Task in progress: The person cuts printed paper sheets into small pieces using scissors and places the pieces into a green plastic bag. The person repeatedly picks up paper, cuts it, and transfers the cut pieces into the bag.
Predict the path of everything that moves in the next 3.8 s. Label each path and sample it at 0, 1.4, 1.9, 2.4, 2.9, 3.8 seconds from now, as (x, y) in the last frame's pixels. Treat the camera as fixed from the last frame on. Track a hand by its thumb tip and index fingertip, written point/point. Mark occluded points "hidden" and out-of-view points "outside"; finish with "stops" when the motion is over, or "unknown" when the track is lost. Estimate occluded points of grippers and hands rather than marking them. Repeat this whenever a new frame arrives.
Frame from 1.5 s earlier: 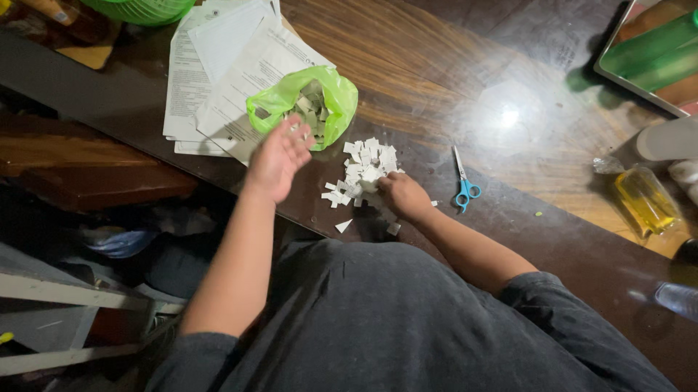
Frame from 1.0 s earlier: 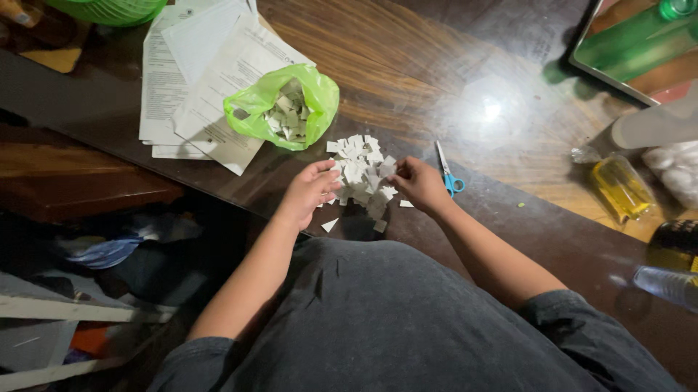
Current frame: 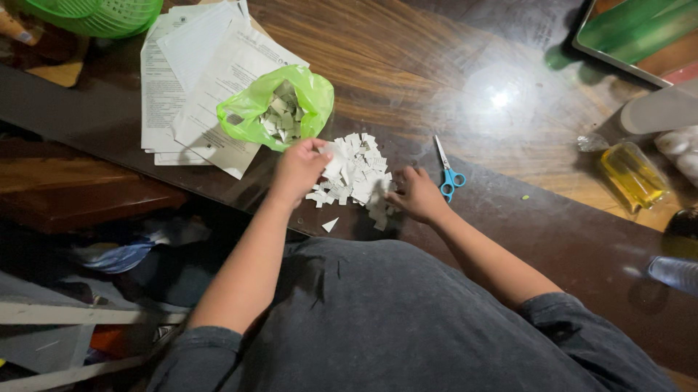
small white paper pieces: hidden (346, 164) (265, 125) hidden hidden hidden
small white paper pieces: hidden hidden hidden hidden (379, 177) (270, 114)
left hand: (331, 156)/(331, 149) (341, 163)/(341, 161) (280, 121)/(264, 99) (325, 178)/(318, 158) (361, 178)/(358, 163) (275, 124)/(263, 113)
right hand: (385, 194)/(396, 175) (350, 171)/(351, 167) (375, 207)/(376, 182) (390, 192)/(393, 188) (391, 170)/(390, 176) (399, 215)/(404, 188)

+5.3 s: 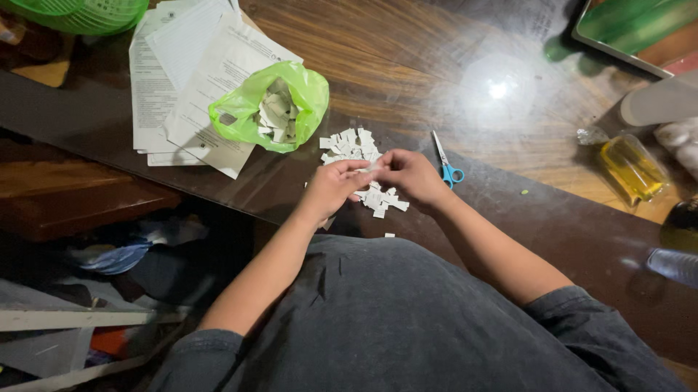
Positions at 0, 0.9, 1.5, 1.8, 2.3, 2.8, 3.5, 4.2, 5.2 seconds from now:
left hand: (366, 177)/(368, 168) (315, 146)/(300, 126) (363, 171)/(361, 158) (355, 156)/(357, 152) (294, 121)/(285, 108) (365, 167)/(358, 157) (325, 138)/(312, 117) (269, 109)/(265, 117) (361, 173)/(358, 159)
right hand: (373, 172)/(378, 171) (374, 181)/(372, 170) (381, 163)/(380, 165) (379, 163)/(376, 163) (377, 159)/(377, 159) (379, 149)/(381, 150) (383, 152)/(382, 152) (366, 194)/(368, 162) (367, 173)/(368, 172)

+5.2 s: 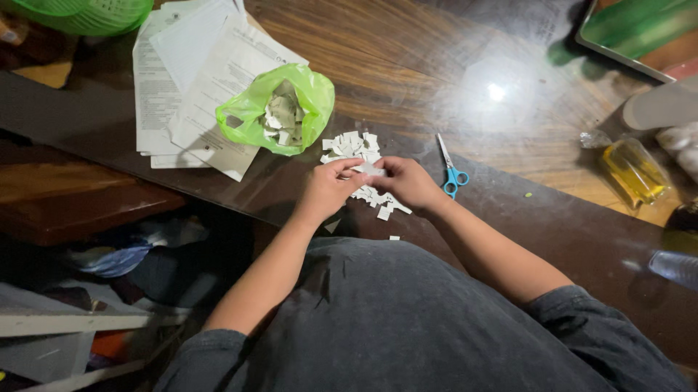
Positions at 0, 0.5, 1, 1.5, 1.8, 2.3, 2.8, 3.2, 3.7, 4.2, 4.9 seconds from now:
small white paper pieces: (371, 169) (299, 132) hidden hidden hidden hidden hidden hidden hidden hidden hidden
small white paper pieces: hidden hidden hidden hidden (376, 160) (363, 157) (287, 113) hidden hidden hidden hidden
left hand: (363, 177)/(360, 164) (300, 129)/(294, 127) (296, 151)/(288, 139) (326, 182)/(321, 170) (368, 171)/(364, 155) (360, 159)/(361, 159) (275, 110)/(273, 110) (305, 147)/(289, 118) (326, 176)/(317, 155) (383, 162)/(384, 163) (301, 119)/(287, 106)
right hand: (368, 178)/(370, 177) (372, 194)/(381, 174) (357, 197)/(342, 178) (378, 173)/(374, 169) (381, 164)/(385, 150) (363, 171)/(369, 146) (376, 186)/(381, 162) (361, 172)/(356, 136) (382, 159)/(383, 152) (384, 168)/(389, 152) (382, 167)/(388, 165)

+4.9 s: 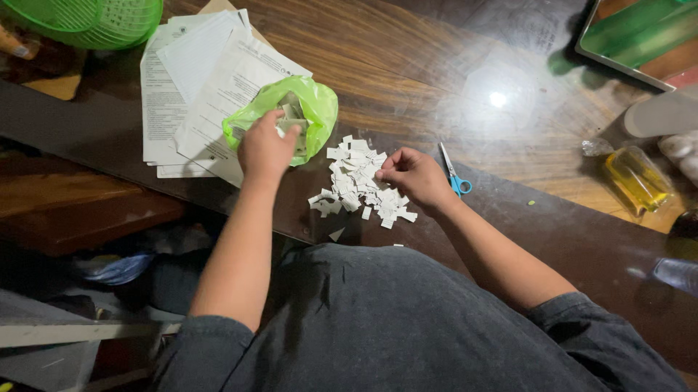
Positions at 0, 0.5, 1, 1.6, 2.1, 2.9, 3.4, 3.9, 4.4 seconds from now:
small white paper pieces: (381, 173) (366, 168) (359, 171) (276, 134) hidden hidden hidden hidden hidden
small white paper pieces: hidden hidden hidden hidden hidden (376, 176) (342, 159) hidden hidden
left hand: (298, 127)/(283, 114) (369, 175)/(364, 162) (360, 177)/(361, 166) (282, 138)/(275, 124) (331, 179)/(326, 165) (369, 184)/(372, 177) (335, 161)/(335, 158) (352, 163)/(339, 140) (374, 172)/(371, 154)
right hand: (378, 174)/(384, 173) (373, 162)/(373, 163) (364, 170)/(365, 137) (380, 200)/(368, 175) (394, 170)/(392, 167) (378, 169)/(377, 166) (387, 168)/(384, 169) (393, 161)/(388, 163) (391, 157)/(383, 157)

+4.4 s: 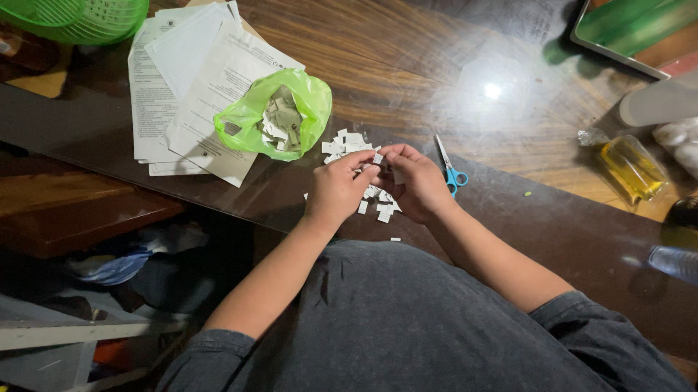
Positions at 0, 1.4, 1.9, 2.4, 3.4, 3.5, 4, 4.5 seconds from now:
small white paper pieces: (377, 158) (388, 166) (331, 136) (281, 110) hidden hidden hidden hidden
small white paper pieces: hidden hidden hidden hidden (373, 165) (372, 161) (294, 119) hidden
left hand: (375, 168)/(372, 150) (391, 179)/(387, 154) (381, 174)/(386, 167) (279, 117)/(278, 101) (370, 175)/(366, 160) (373, 172)/(369, 157) (301, 121)/(298, 115) (384, 173)/(376, 152)
right hand: (392, 153)/(384, 153) (429, 129)/(378, 139) (426, 126)/(372, 138) (375, 196)/(379, 168) (384, 168)/(384, 162) (379, 167)/(379, 157) (379, 162)/(383, 155) (390, 152)/(394, 147)

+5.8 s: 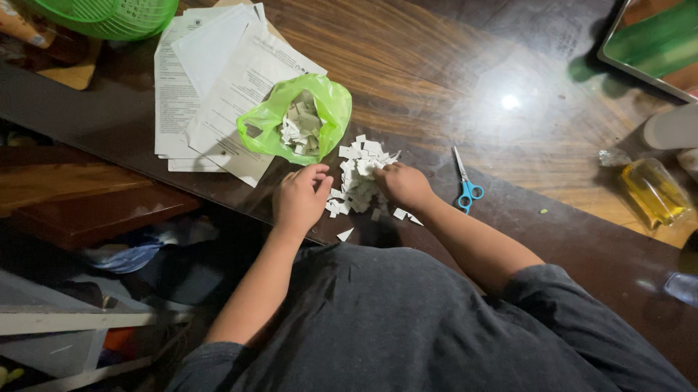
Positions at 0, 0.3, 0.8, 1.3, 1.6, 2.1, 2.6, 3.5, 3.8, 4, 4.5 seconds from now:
clump of white paper pieces: hidden (382, 159) (392, 163) (397, 171) (394, 167) (391, 164) (395, 152) (403, 145) (397, 141) (395, 143) (411, 136)
left hand: (330, 179)/(325, 169) (350, 179)/(345, 167) (384, 174)/(376, 155) (328, 143)/(324, 141) (330, 151)/(311, 127) (364, 161)/(362, 161) (346, 148)/(336, 143) (315, 141)/(298, 124) (391, 176)/(387, 175) (393, 175)/(389, 177) (344, 162)/(341, 162)
right hand: (381, 180)/(379, 174) (391, 173)/(394, 169) (402, 167)/(406, 172) (404, 171)/(406, 176) (402, 169)/(403, 174) (396, 170)/(400, 176) (400, 160)/(403, 162) (409, 153)/(411, 157) (404, 147)/(406, 152) (401, 149)/(404, 152) (417, 142)/(421, 146)

